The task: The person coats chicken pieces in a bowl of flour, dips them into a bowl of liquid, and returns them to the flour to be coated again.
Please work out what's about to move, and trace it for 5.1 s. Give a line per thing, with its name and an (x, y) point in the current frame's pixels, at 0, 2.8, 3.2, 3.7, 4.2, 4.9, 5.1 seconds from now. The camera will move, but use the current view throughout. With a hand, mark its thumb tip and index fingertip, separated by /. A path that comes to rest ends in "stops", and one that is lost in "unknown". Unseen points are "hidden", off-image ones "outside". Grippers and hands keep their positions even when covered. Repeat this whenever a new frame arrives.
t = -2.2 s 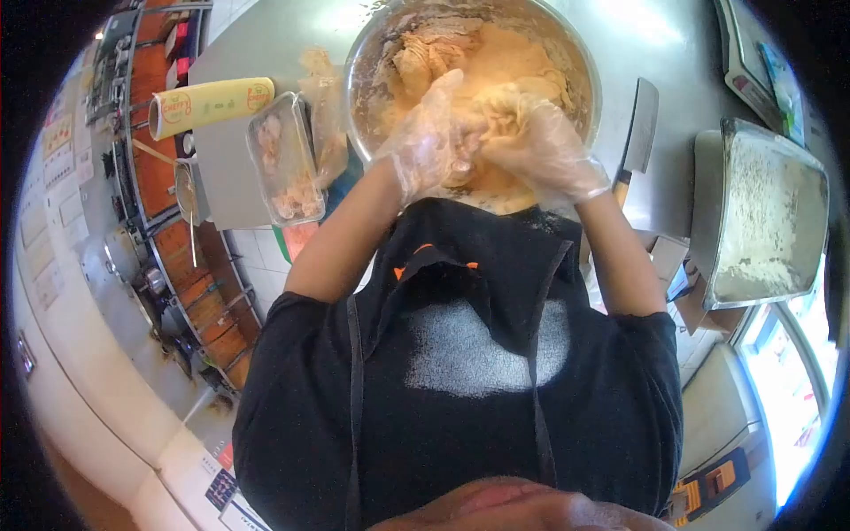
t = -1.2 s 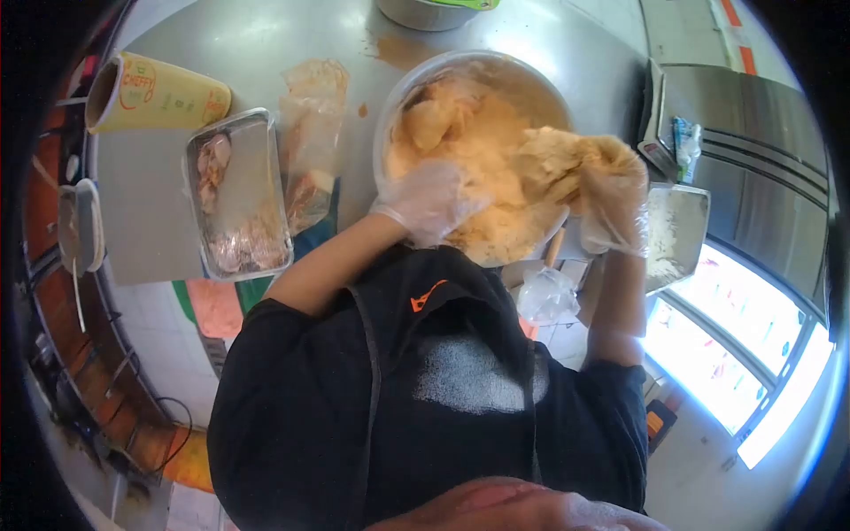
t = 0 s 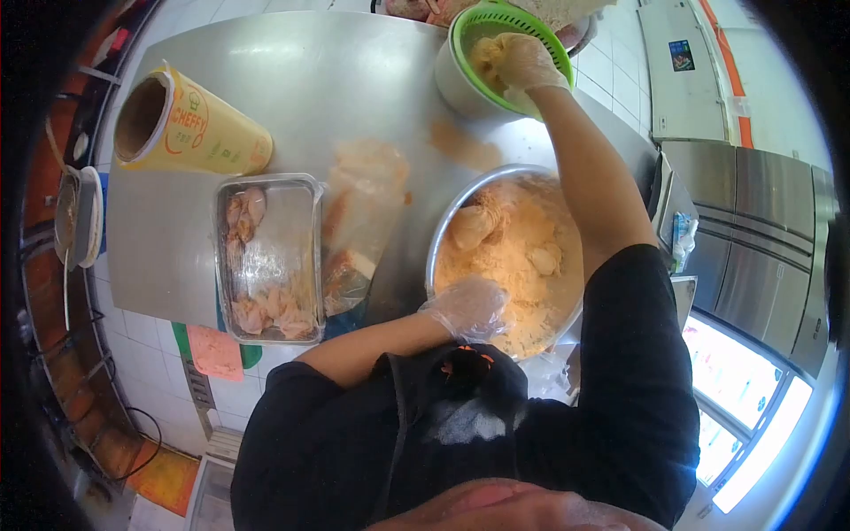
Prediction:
large bunch of coated chicken pieces: (490, 60) hidden (527, 211) (531, 220) stops

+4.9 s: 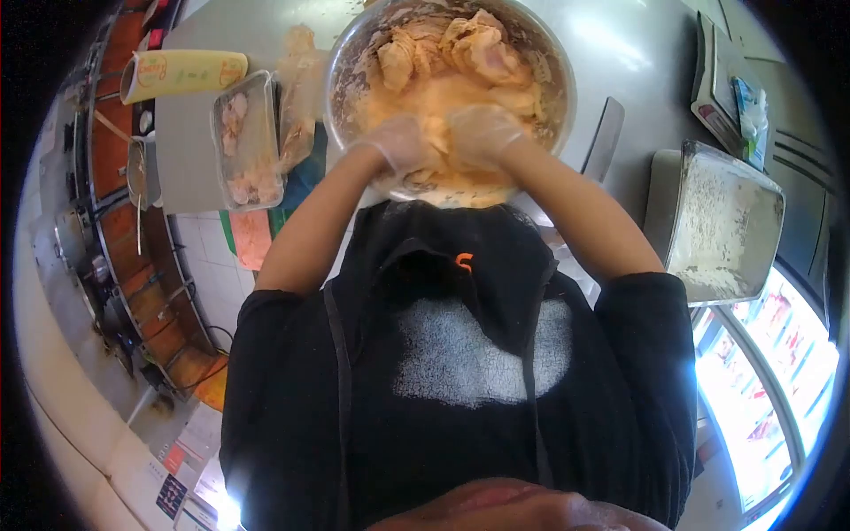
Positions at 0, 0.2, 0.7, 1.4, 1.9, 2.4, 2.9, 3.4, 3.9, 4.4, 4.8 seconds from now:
small bunch of coated chicken pieces: hidden hidden hidden hidden hidden (436, 139) (411, 129) (430, 106) (485, 106) outside outside
left hand: (441, 155)/(418, 138) (435, 152)/(414, 143) (417, 132)/(401, 131) (458, 148)/(458, 139) (412, 133)/(407, 136) (409, 139)/(403, 123) (401, 132)/(389, 120) (406, 122)/(419, 112) (396, 96)/(408, 92) (418, 132)/(410, 133) (410, 149)/(408, 141)
right hand: (452, 141)/(462, 127) (473, 149)/(477, 140) (497, 142)/(503, 129) (508, 136)/(512, 129) (477, 145)/(474, 141) (464, 170)/(465, 142) (479, 140)/(476, 127) (465, 112)/(452, 96) (472, 102)/(456, 92) outside outside

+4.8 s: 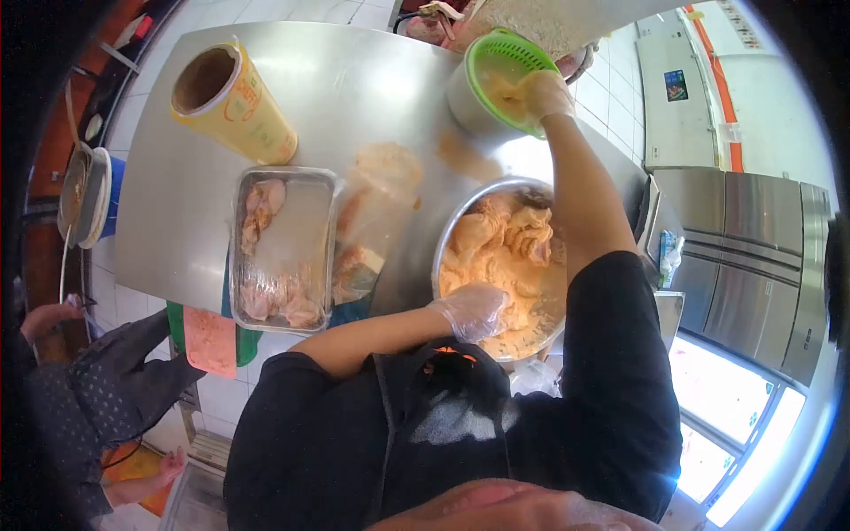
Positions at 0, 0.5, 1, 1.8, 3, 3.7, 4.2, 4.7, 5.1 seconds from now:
small bunch of coated chicken pieces: (511, 93) (525, 77) (589, 36) hidden (513, 220) stops
bunch of flat coated chicken slices: hidden hidden hidden hidden hidden hidden hidden (533, 304) (554, 299)
left hand: (508, 321)/(493, 309) (507, 324)/(492, 310) (511, 309)/(492, 301) (481, 264)/(481, 265) (489, 295)/(477, 287) (500, 297)/(495, 294) (500, 274)/(493, 274) (495, 283)/(484, 264) (500, 285)/(496, 283)
right hand: (528, 86)/(529, 86) (546, 53)/(548, 57) (637, 24)/(639, 28) (574, 221)/(572, 214) (528, 297)/(525, 284) (508, 303)/(506, 297) (500, 312)/(496, 301) (538, 303)/(537, 301) (552, 305)/(545, 295)

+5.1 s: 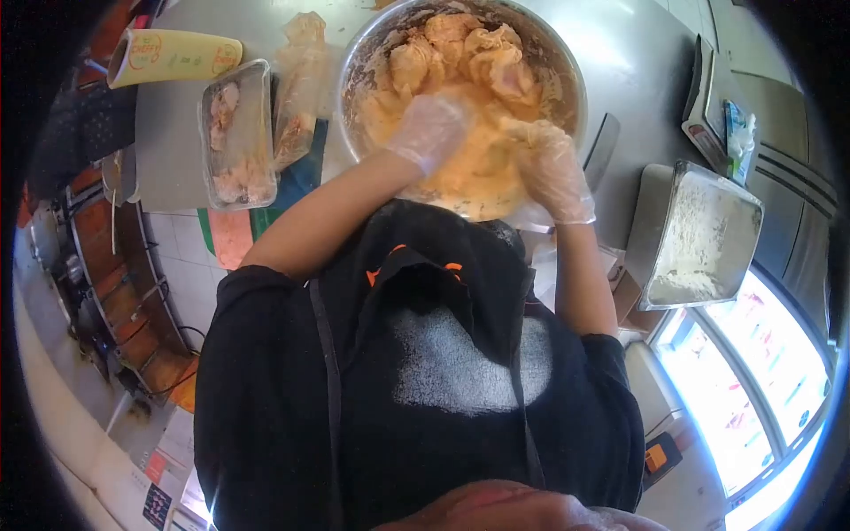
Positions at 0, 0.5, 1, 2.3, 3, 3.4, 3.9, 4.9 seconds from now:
bunch of flat coated chicken slices: (525, 134) (522, 136) (520, 133) (555, 138) (546, 135) (548, 139) (519, 137) (519, 125)
left hand: (452, 123)/(452, 123) (419, 145)/(408, 143) (438, 139)/(425, 128) (486, 140)/(485, 135) (431, 146)/(412, 132) (404, 117)/(388, 111) (421, 121)/(410, 121) (405, 161)/(391, 153)
right hand: (521, 141)/(509, 128) (520, 143)/(508, 127) (520, 138)/(508, 114) (570, 146)/(558, 121) (554, 143)/(544, 123) (551, 142)/(539, 127) (521, 148)/(505, 128) (536, 135)/(529, 120)

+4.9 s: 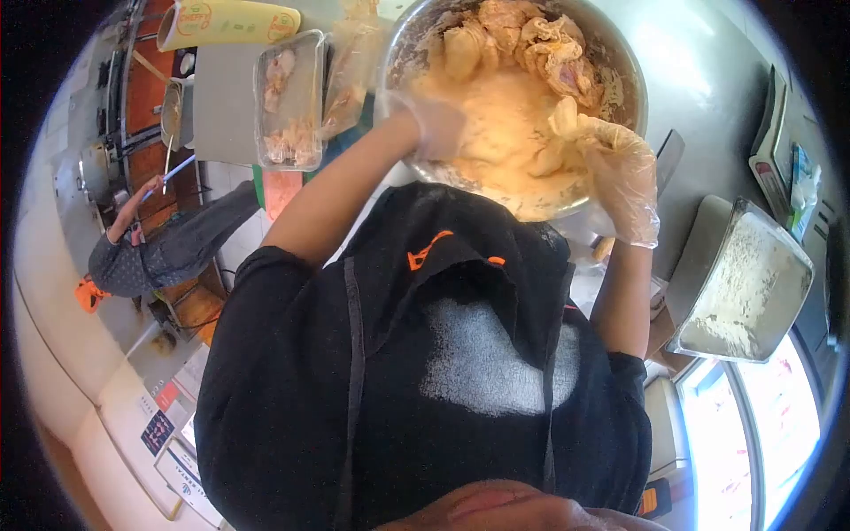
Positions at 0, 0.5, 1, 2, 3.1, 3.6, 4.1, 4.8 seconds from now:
bunch of flat coated chicken slices: (570, 125) (579, 126) (613, 124) (599, 132) hidden outside outside hidden
left hand: (449, 146)/(437, 136) (460, 125)/(444, 109) (488, 140)/(478, 130) (483, 90)/(477, 93) (488, 130)/(475, 124) (470, 131)/(470, 130) (470, 134)/(472, 133) (468, 121)/(467, 122)
right hand: (586, 138)/(582, 122) (587, 141)/(589, 122) (620, 146)/(619, 129) (611, 151)/(611, 132) unknown

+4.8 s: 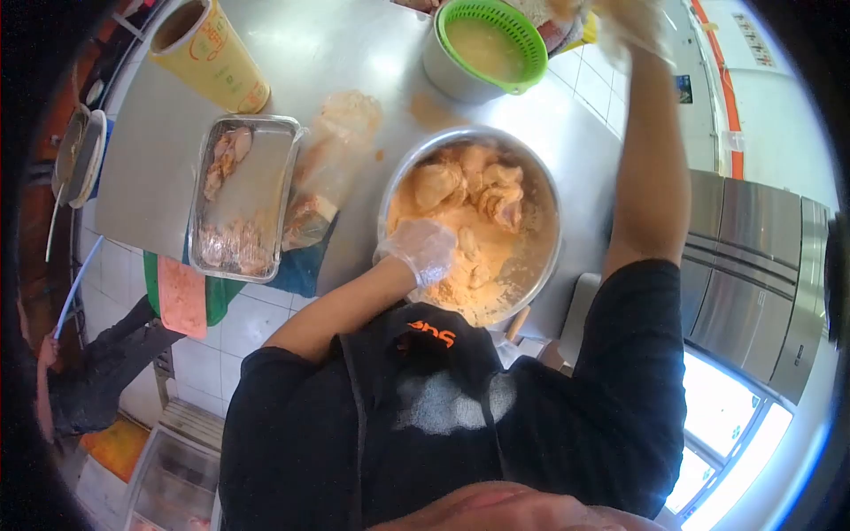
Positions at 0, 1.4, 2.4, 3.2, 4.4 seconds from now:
bunch of flat coated chicken slices: (571, 13) (483, 191) stops
left hand: (441, 251)/(435, 250) (426, 234)/(415, 224) (431, 268)/(418, 265) (425, 227)/(407, 219) (429, 272)/(414, 257)
right hand: outside (489, 265)/(481, 248) (470, 273)/(463, 253) (478, 275)/(468, 269) (470, 269)/(470, 259)

